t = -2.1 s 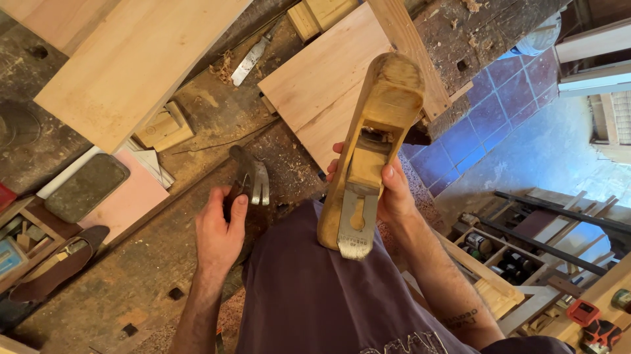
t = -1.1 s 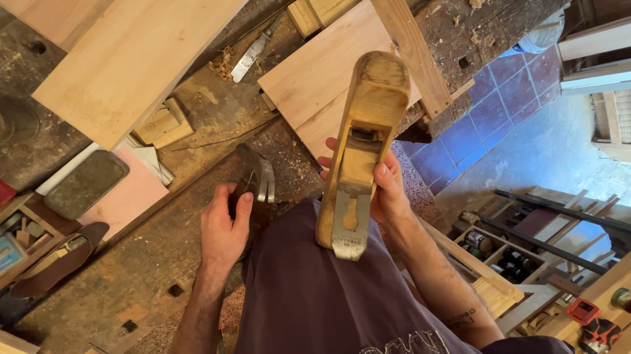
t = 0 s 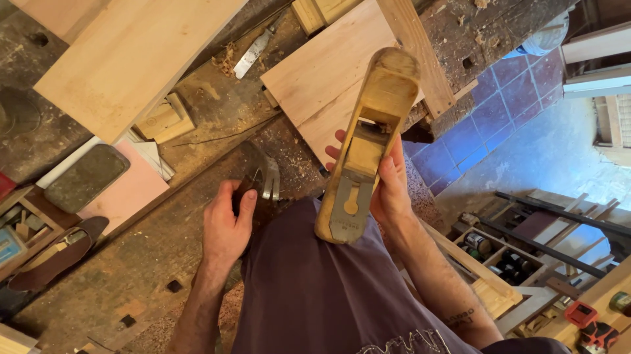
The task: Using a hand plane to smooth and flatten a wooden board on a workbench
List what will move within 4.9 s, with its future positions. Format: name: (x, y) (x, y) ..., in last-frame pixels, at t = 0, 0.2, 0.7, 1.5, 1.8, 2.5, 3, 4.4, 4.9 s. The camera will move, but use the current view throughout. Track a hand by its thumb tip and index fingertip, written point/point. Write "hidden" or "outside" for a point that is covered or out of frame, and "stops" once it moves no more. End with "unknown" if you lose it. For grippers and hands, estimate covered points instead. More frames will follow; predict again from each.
wooden hand plane: (367, 146) (365, 146) (365, 146) (371, 131) (377, 130) (380, 164) (373, 150) (385, 121) (381, 135)
claw hammer: (250, 183) (250, 183) (250, 185) (308, 232) (301, 231) (201, 151) (200, 140) stops
green-handled screwdriver: hidden hidden hidden hidden hidden hidden hidden (354, 118) (369, 153)
left hand: (252, 191)/(245, 189) (252, 190)/(245, 189) (252, 194)/(246, 192) (313, 242)/(305, 220) (305, 236)/(297, 220) (215, 146)/(207, 127) (194, 159)/(190, 151) (327, 126)/(329, 108) (379, 149)/(370, 141)
right hand: (388, 161)/(382, 119) (386, 158)/(380, 119) (384, 152)/(373, 120) (379, 128)/(380, 116) (386, 128)/(383, 122) (400, 153)/(373, 148) (389, 137)/(364, 135) (397, 131)/(361, 108) (386, 158)/(369, 133)

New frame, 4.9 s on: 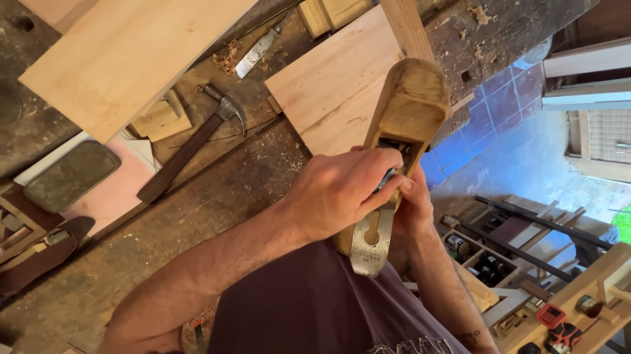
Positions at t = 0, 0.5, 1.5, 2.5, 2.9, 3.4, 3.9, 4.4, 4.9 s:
wooden hand plane: (395, 155) (400, 160) (390, 156) (564, 225) (513, 176) (287, 154) (244, 188) (261, 183) (229, 202)
green-handled screwdriver: (387, 177) (376, 197) (382, 203) (234, 132) (262, 93) stops
left hand: (401, 176)/(395, 169) (399, 188)/(398, 185) (397, 187)/(399, 182) (225, 134)/(231, 122) (251, 94)/(264, 72) (296, 177)/(277, 146) (254, 209)/(245, 217) (271, 204)/(250, 189) (240, 230)/(216, 215)
right hand: (401, 180)/(382, 151) (401, 189)/(387, 152) (397, 178)/(381, 156) (543, 216)/(536, 225) (511, 193)/(505, 164) (327, 154)/(317, 133) (323, 132)/(325, 91) (355, 90)/(375, 47) (359, 95)/(385, 71)

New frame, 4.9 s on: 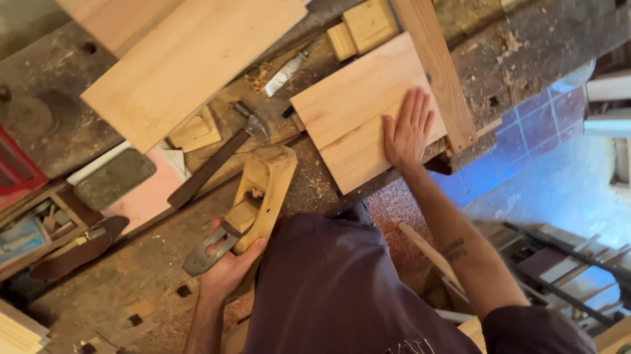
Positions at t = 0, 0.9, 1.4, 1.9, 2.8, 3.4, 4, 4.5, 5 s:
wooden hand plane: (252, 209) (252, 218) (261, 215) (281, 197) (407, 98) (387, 137) (301, 178) (354, 129) (457, 97)
left hand: (261, 236)/(239, 221) (259, 243)/(241, 223) (266, 245)/(254, 225) (281, 225)/(258, 206) (394, 104)/(386, 99) (380, 151)/(374, 139) (298, 198)/(285, 180) (346, 138)/(340, 122) (447, 107)/(442, 94)
right hand: (383, 113)/(410, 91) (298, 147)/(304, 87) (312, 142)/(318, 92) (437, 151)/(454, 134) (440, 71)/(432, 81) (410, 140)/(420, 134) (334, 152)/(337, 138) (386, 98)/(385, 103) (506, 73)/(510, 79)

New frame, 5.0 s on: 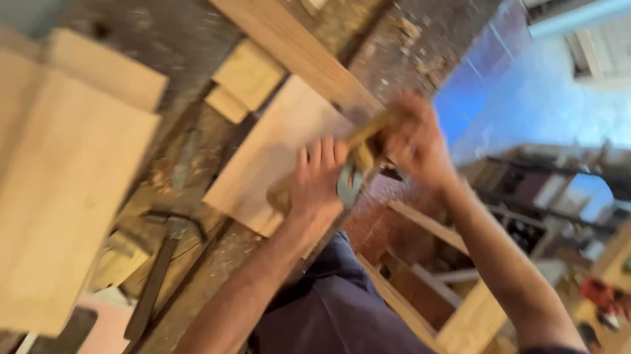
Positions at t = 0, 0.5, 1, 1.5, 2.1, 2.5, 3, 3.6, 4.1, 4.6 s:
wooden hand plane: (353, 160) (266, 302) (222, 283) (389, 69) (280, 284) (239, 299) (342, 132) (307, 242) (254, 286) (401, 96)
left hand: (351, 167)/(339, 157) (271, 317)/(253, 309) (230, 292)/(207, 284) (382, 88)/(384, 70) (285, 295)/(273, 288) (245, 304)/(227, 297) (336, 155)/(322, 144) (308, 257)/(293, 246) (263, 292)/(239, 290) (393, 112)/(383, 100)
right hand: (391, 127)/(401, 125) (367, 268)/(374, 253) (243, 235)/(243, 236) (441, 13)/(431, 34) (309, 274)/(312, 267) (251, 257)/(250, 245) (372, 79)/(369, 82) (449, 182)/(485, 169) (283, 237)/(280, 233) (444, 43)/(426, 54)

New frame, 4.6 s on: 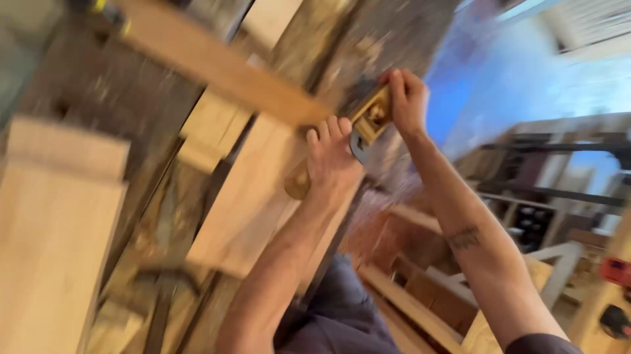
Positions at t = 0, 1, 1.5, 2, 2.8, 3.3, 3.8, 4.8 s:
wooden hand plane: (355, 133) outside (302, 238) (331, 224) outside (375, 158) (290, 324) (376, 149)
left hand: (350, 151)/(338, 141) outside (306, 256)/(284, 248) (332, 236)/(315, 227) outside (374, 178)/(360, 165) (298, 342)/(274, 336) (387, 179)/(365, 159)
right hand: (384, 77)/(372, 88) (268, 308)/(263, 305) (327, 187)/(321, 192) (347, 205)/(351, 190) (288, 298)/(290, 300) (411, 93)/(398, 106) (325, 275)/(318, 227) (413, 110)/(412, 118)

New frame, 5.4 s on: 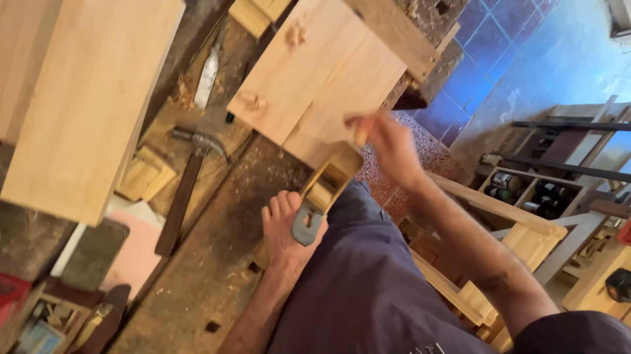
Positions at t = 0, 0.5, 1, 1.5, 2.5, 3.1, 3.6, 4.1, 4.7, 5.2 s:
wooden hand plane: (317, 197) (304, 212) (405, 63) (371, 101) (264, 264) (269, 243) (258, 249) (268, 230) (293, 154) (422, 0)
short pale wooden board: (317, 81) (317, 81) (317, 81) (317, 81) (317, 122) (327, 90) (327, 95) (325, 88) stops
left hand: (321, 215)/(299, 207) (308, 218)/(291, 220) (407, 75)/(389, 74) (370, 126)/(349, 116) (283, 284)/(256, 291) (282, 268)/(255, 270) (275, 272)/(245, 279) (274, 252)/(245, 247) (294, 164)/(271, 162) (417, 19)/(410, 4)
right hand: (370, 127)/(362, 123) (323, 162)/(321, 161) (437, 6)/(430, 13) (402, 38)/(401, 38) (328, 117)/(371, 84) (371, 103)/(393, 116) (339, 164)/(341, 157) (386, 182)/(409, 150) (331, 112)/(321, 117) outside

